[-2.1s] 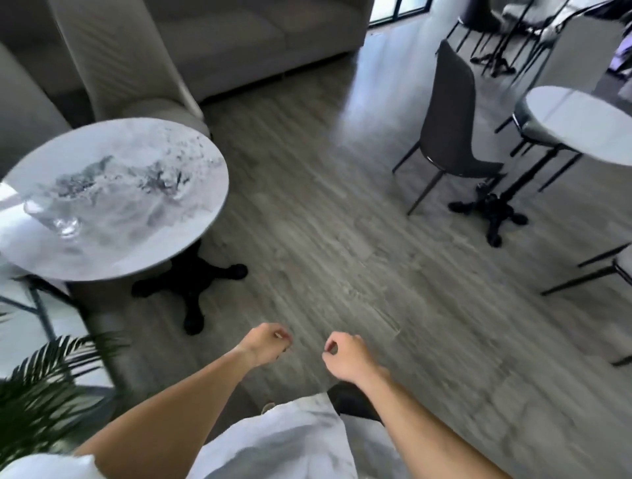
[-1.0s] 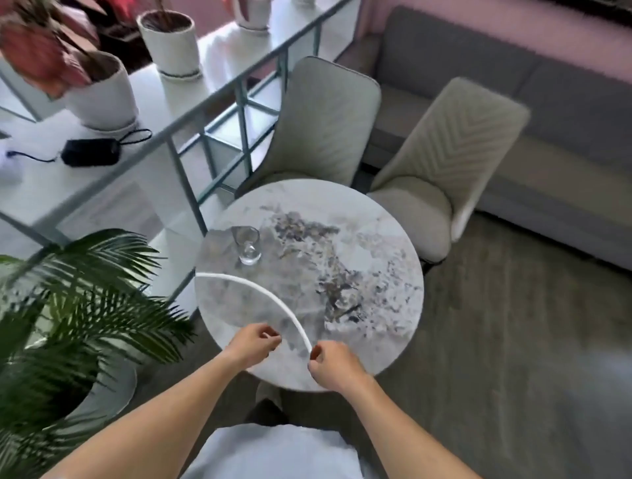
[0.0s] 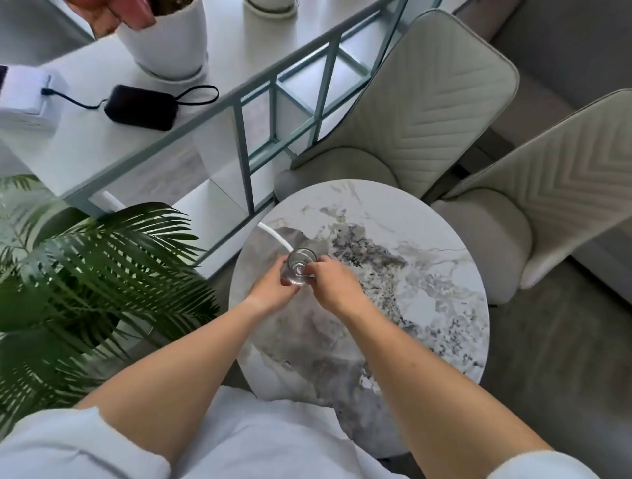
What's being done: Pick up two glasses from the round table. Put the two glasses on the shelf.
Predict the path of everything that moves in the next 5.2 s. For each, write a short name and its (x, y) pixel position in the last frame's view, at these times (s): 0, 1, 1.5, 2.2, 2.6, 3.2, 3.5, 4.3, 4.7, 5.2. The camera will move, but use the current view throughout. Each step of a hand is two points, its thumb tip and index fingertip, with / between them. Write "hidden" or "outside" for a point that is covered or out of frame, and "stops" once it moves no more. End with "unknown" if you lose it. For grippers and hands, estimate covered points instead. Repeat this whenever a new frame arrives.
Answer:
clear drinking glass: (300, 265) outside outside outside outside outside outside outside outside hidden
left hand: (303, 286)/(297, 261) outside outside outside outside outside outside outside outside outside
right hand: (311, 276)/(304, 272) outside outside outside outside outside outside outside outside unknown

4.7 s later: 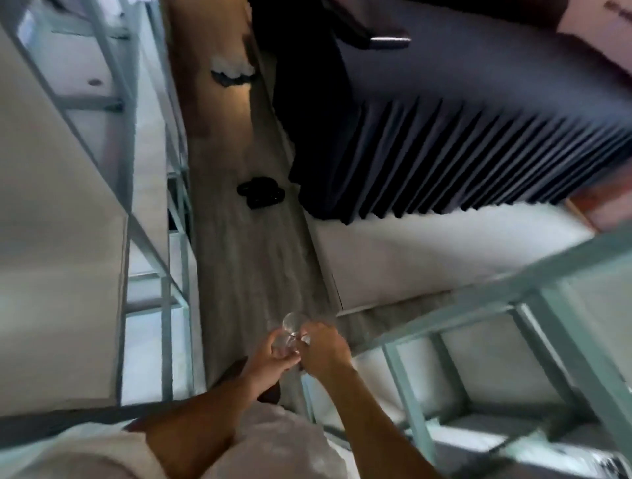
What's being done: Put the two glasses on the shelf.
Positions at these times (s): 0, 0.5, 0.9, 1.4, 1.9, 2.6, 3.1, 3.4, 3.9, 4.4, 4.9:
clear drinking glass: (291, 334) (343, 226) (444, 173) outside outside outside outside outside outside stops
left hand: (296, 365)/(290, 339) (335, 260)/(336, 243) (419, 216)/(430, 204) outside outside outside outside outside outside outside outside
right hand: (296, 339)/(298, 334) (342, 243)/(343, 240) (436, 195)/(437, 197) outside outside outside outside outside outside outside outside

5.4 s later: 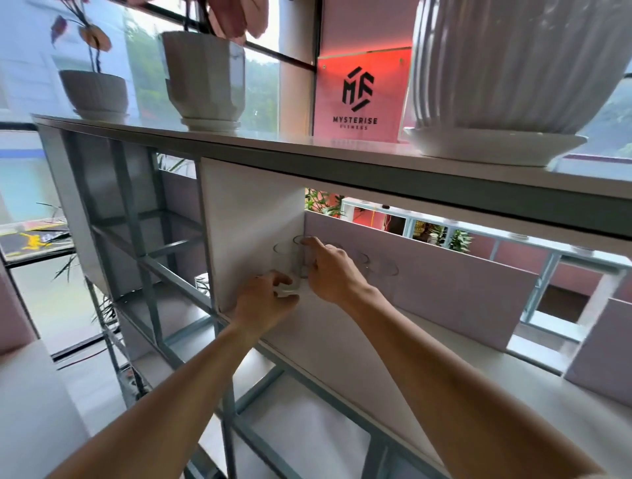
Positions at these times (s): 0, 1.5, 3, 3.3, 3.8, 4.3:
clear drinking glass: (381, 281) (423, 310) (413, 303) (413, 300) (418, 308) (426, 323)
clear drinking glass: (287, 267) (310, 260) (306, 256) (306, 254) (306, 260) (306, 260)
left hand: (298, 297)/(292, 282) (418, 327)/(410, 319) (346, 282)/(332, 274) (343, 275)/(324, 271) (342, 301)/(335, 299) (374, 403)/(374, 398)
right hand: (312, 262)/(303, 240) (439, 305)/(430, 294) (415, 302)/(426, 279) (408, 303)/(422, 280) (404, 328)/(434, 283) (453, 465)/(448, 459)

